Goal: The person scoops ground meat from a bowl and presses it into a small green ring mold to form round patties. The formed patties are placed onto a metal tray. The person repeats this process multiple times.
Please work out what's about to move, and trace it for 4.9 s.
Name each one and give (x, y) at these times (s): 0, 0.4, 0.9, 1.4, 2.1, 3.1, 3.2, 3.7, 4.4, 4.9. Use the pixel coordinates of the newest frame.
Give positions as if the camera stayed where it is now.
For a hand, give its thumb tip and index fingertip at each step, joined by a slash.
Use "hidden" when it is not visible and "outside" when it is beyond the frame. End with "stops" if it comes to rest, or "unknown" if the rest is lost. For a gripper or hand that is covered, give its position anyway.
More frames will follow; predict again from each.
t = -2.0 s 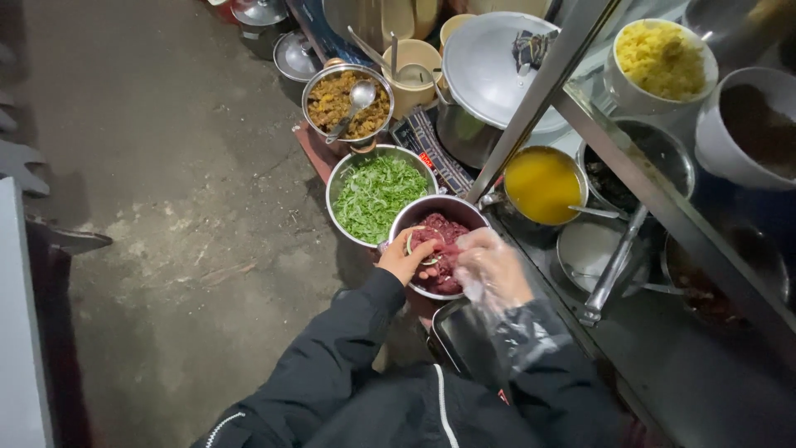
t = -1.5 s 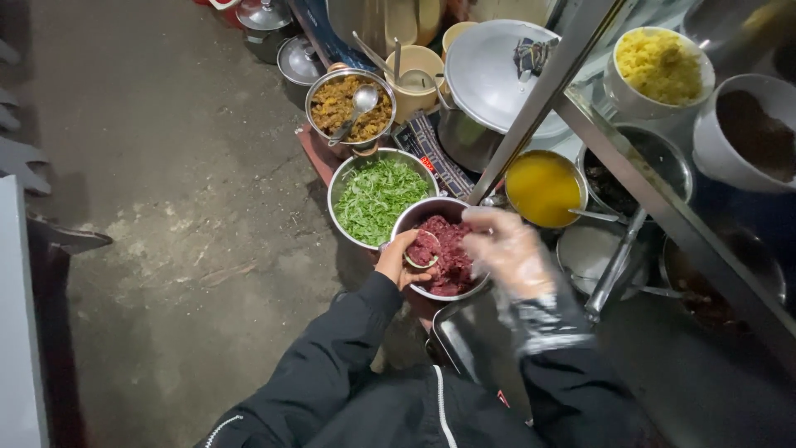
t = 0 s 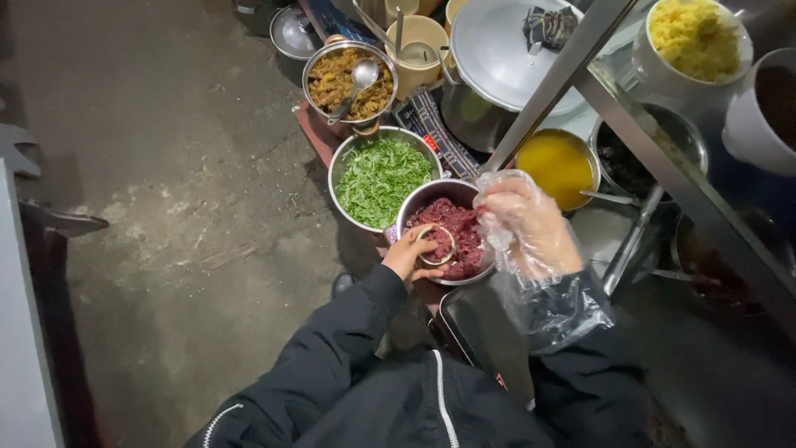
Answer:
small green ring mold: (434, 244) (443, 242) (435, 243) (434, 242) (431, 246) (488, 311) (495, 318) (552, 389) (562, 392) (500, 311)
left hand: (435, 246)/(436, 226) (428, 224)/(443, 222) (436, 235)/(438, 220) (430, 231)/(435, 221) (432, 229)/(435, 218) (479, 276)/(482, 273) (497, 303)/(501, 301) (543, 401)/(560, 374) (557, 410)/(574, 374) (504, 308)/(497, 288)
right hand: (482, 193)/(484, 185) (456, 205)/(463, 192) (450, 230)/(452, 216) (465, 231)/(454, 217) (431, 270)/(436, 226) (461, 306)/(486, 261) (522, 328)/(548, 287) outside (663, 441)/(688, 432) (573, 320)/(584, 309)

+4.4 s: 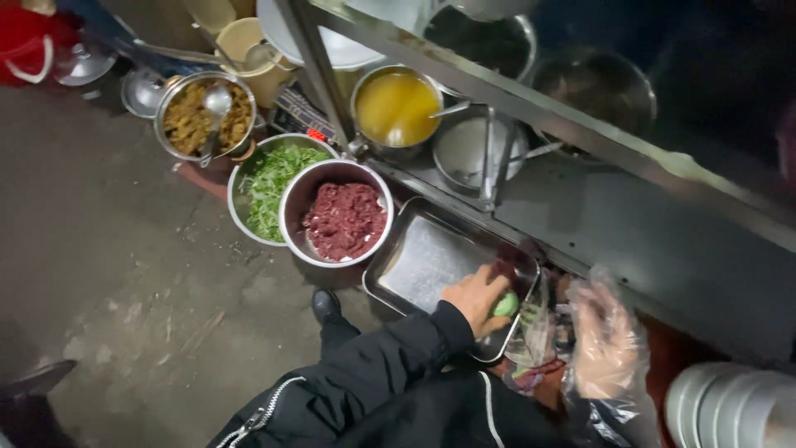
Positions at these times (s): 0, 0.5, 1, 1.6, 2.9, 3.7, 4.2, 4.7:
small green ring mold: (504, 304) (401, 264) (270, 260) (317, 214) (317, 217) (324, 220) (317, 221) (305, 229)
ground meat patty: hidden hidden hidden (316, 206) (307, 213) (313, 216) (305, 224) (305, 229)
left hand: (507, 321)/(506, 283) (397, 261)/(395, 244) (248, 259)/(259, 258) (305, 207)/(307, 202) (325, 213)/(317, 198) (309, 218)/(313, 202) (303, 215)/(308, 197) (289, 224)/(296, 219)
right hand: (576, 306)/(592, 287) (435, 245)/(440, 230) (340, 214)/(328, 215) (309, 221)/(278, 198) (304, 217)/(303, 199) (295, 244)/(288, 204) (286, 236)/(277, 213) (332, 221)/(323, 202)

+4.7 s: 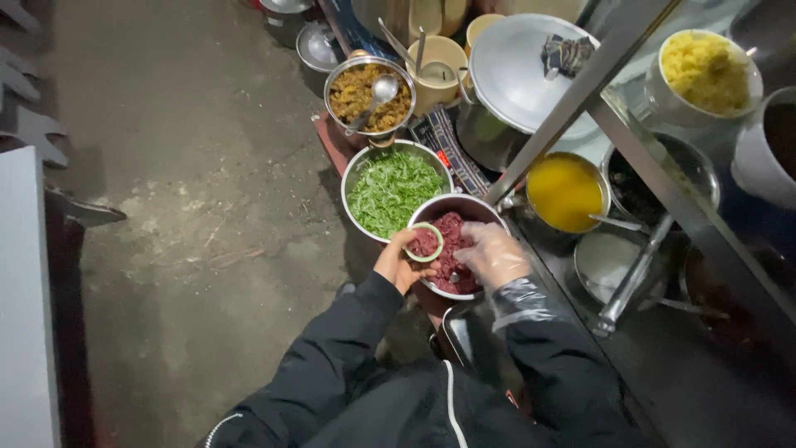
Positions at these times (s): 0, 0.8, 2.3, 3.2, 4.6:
left hand: (415, 232)/(418, 229) (424, 246)/(418, 222) (409, 239)/(408, 216) (437, 225)/(432, 211) (427, 229)/(436, 219)
right hand: (458, 253)/(457, 232) (477, 228)/(477, 220) (469, 220)/(467, 212) (447, 238)/(468, 208) (421, 275)/(430, 228)

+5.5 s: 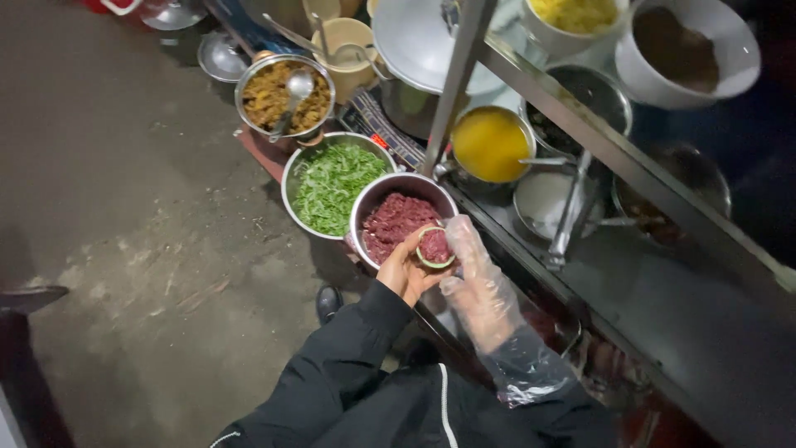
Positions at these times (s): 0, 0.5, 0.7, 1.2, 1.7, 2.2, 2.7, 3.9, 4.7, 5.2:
small green ring mold: (434, 248) (478, 304) (475, 321) (512, 369) (518, 372) (515, 361) (509, 337) (472, 314) stops
ground meat patty: hidden (546, 326) (546, 326) (546, 326) (546, 326) (546, 326) (546, 326) (456, 292) (546, 327) (536, 327)
ground meat patty: (434, 246) (478, 302) (484, 325) hidden hidden hidden (501, 372) stops
left hand: (417, 236)/(432, 223) (469, 288)/(472, 280) (483, 315)/(477, 298) (504, 390)/(505, 349) (526, 393)/(502, 351) (520, 380)/(498, 342) (510, 345)/(486, 316) (440, 267)/(467, 270) (475, 285)/(485, 265) (445, 334)/(449, 300)
right hand: (443, 284)/(450, 227) (483, 339)/(513, 289) (674, 400)/(667, 326) (689, 416)/(669, 373) (652, 387)/(651, 354) (579, 343)/(587, 317) (599, 351)/(604, 331) (520, 296)/(526, 257) (548, 301)/(558, 301) (538, 326)/(530, 311)

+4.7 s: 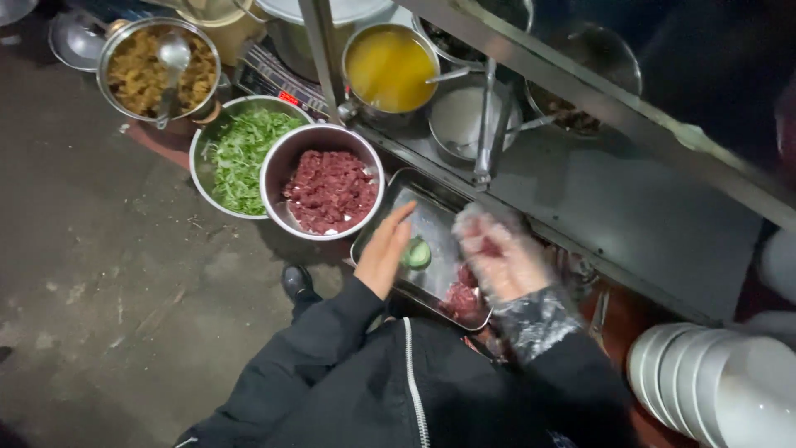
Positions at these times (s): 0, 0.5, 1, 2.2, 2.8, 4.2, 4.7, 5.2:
small green ring mold: (417, 254) (417, 254) (417, 254) (282, 249) (305, 178) hidden hidden (320, 173)
ground meat patty: hidden hidden hidden hidden (309, 165) hidden hidden (327, 174)
left hand: (403, 225)/(413, 202) (399, 281)/(394, 247) (398, 279)/(397, 245) (298, 258)/(276, 236) (301, 176)/(301, 162) unknown
right hand: (483, 221)/(493, 218) (479, 248)/(470, 235) (470, 242)/(475, 223) (327, 178)/(326, 170) (298, 183)/(278, 154) (313, 143)/(308, 151) (282, 140)/(295, 143) (273, 149)/(296, 131)

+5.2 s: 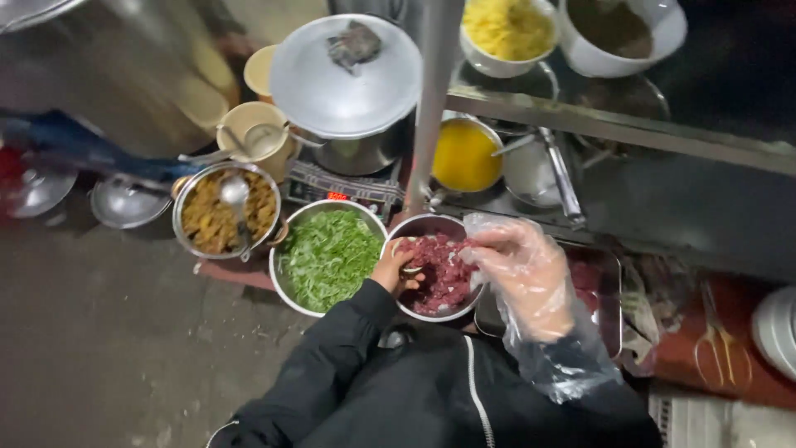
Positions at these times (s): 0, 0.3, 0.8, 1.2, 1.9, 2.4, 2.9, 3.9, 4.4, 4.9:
small green ring mold: (409, 255) (413, 260) (420, 266) (424, 268) (426, 273) (425, 276) (420, 271) (430, 262) stops
ground meat patty: (415, 254) (420, 257) (431, 266) (432, 269) (428, 273) (425, 274) (421, 270) (430, 262) (432, 265) hidden
left hand: (414, 251)/(407, 240) (411, 259)/(406, 241) (422, 292)/(412, 253) (428, 293)/(414, 250) (451, 285)/(423, 246) (435, 277)/(425, 249) (425, 267)/(417, 249) (434, 279)/(420, 241) (442, 280)/(424, 239) (442, 282)/(434, 229)
right hand: (452, 259)/(465, 239) (428, 278)/(434, 244) (445, 285)/(436, 262) (448, 266)/(446, 256) (432, 282)/(424, 272) (465, 245)/(463, 234) (452, 265)/(445, 242) (481, 267)/(471, 222) (464, 258)/(449, 225) (434, 258)/(430, 249)

